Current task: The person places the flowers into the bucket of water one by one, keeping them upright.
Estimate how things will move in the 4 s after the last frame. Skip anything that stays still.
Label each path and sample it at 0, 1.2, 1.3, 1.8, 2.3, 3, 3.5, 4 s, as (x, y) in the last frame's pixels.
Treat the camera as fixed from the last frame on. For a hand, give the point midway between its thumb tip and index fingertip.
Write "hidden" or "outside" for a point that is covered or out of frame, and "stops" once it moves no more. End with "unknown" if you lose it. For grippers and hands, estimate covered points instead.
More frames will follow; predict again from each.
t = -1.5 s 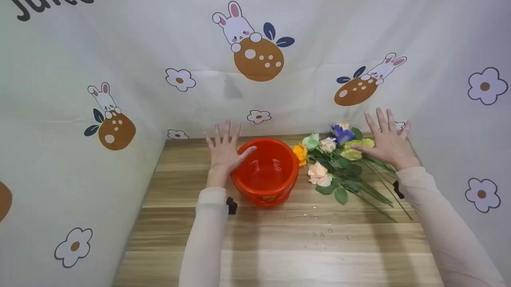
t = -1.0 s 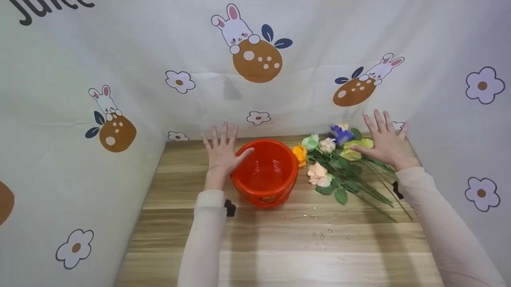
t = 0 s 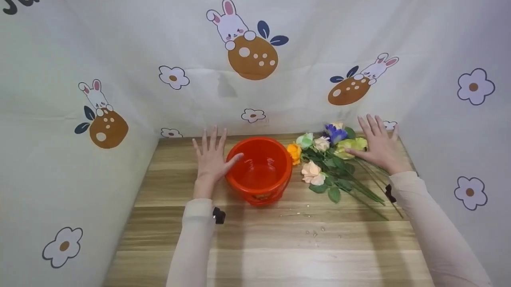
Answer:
left hand: (231, 143) (231, 161) (231, 162) stops
right hand: (349, 136) (347, 147) (347, 148) (344, 158) (343, 172) (352, 193) (356, 200) (355, 203)

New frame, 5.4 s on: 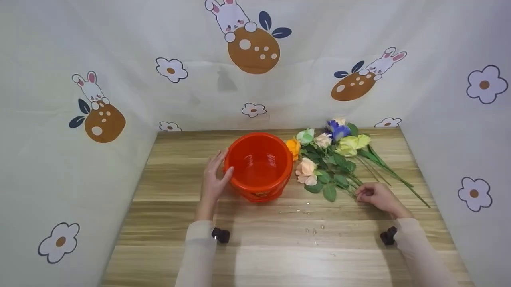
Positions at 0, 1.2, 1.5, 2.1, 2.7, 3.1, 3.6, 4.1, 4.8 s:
peach rose: (323, 181) (324, 165) (324, 161) (321, 154) (318, 149) (315, 146) (310, 141) (301, 136) (281, 132)
left hand: (227, 161) (227, 161) (227, 161) (227, 161) (227, 161) (227, 160) (227, 165) (235, 175) (237, 178)
right hand: (354, 199) (354, 186) (354, 181) (352, 174) (348, 169) (346, 166) (340, 160) (331, 155) (311, 151)

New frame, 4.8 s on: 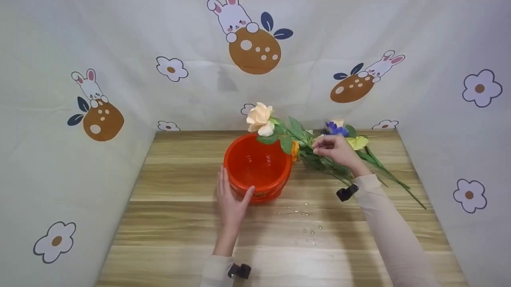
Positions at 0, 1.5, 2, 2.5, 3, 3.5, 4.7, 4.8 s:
peach rose: (280, 132) (226, 127) (219, 139) (222, 146) (226, 148) (230, 150) (235, 152) (234, 153)
right hand: (311, 152) (258, 147) (248, 156) (251, 162) (253, 166) (254, 169) (245, 161) (247, 159)

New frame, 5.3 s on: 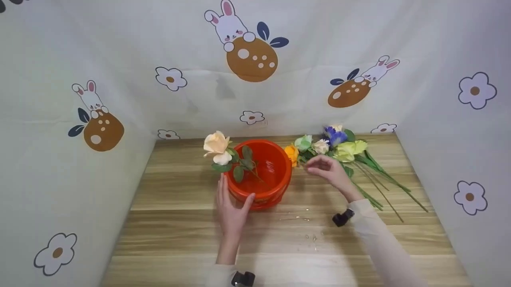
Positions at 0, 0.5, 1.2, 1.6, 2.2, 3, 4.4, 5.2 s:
orange rose: (303, 163) (303, 163) (303, 163) (309, 165) (309, 165) (306, 162) (309, 149) (296, 134)
right hand: (304, 169) (339, 182) (332, 190) (326, 192) (325, 193) (324, 190) (329, 179) (317, 162)

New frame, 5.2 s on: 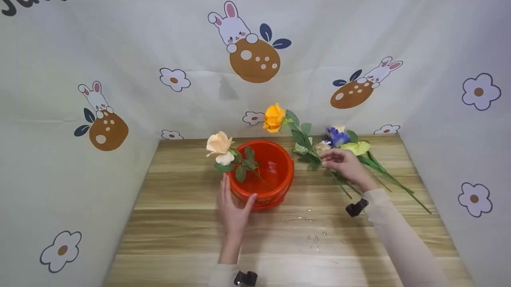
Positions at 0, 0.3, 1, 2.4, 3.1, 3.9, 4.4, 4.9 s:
orange rose: (298, 135) (289, 128) (255, 112) (227, 131) (229, 135) (231, 138) stops
right hand: (319, 163) (309, 158) (279, 144) (248, 156) (250, 162) (253, 165) (253, 165) (250, 157)

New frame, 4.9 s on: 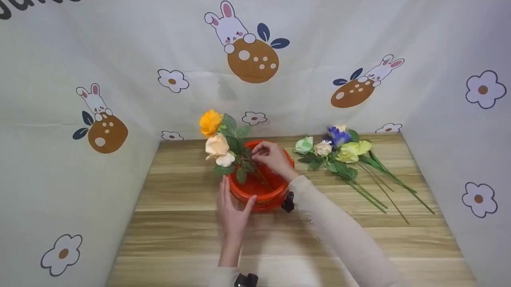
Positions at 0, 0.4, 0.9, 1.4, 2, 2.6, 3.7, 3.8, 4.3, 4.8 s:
pale green rose: (317, 157) (317, 157) (317, 157) (317, 157) (317, 157) (315, 162) (313, 158) (312, 156) (307, 146) (291, 130)
right hand: (250, 158) (268, 153) (318, 157) (339, 179) (338, 175) (329, 184) (329, 180) (329, 179) (323, 168) (309, 154)

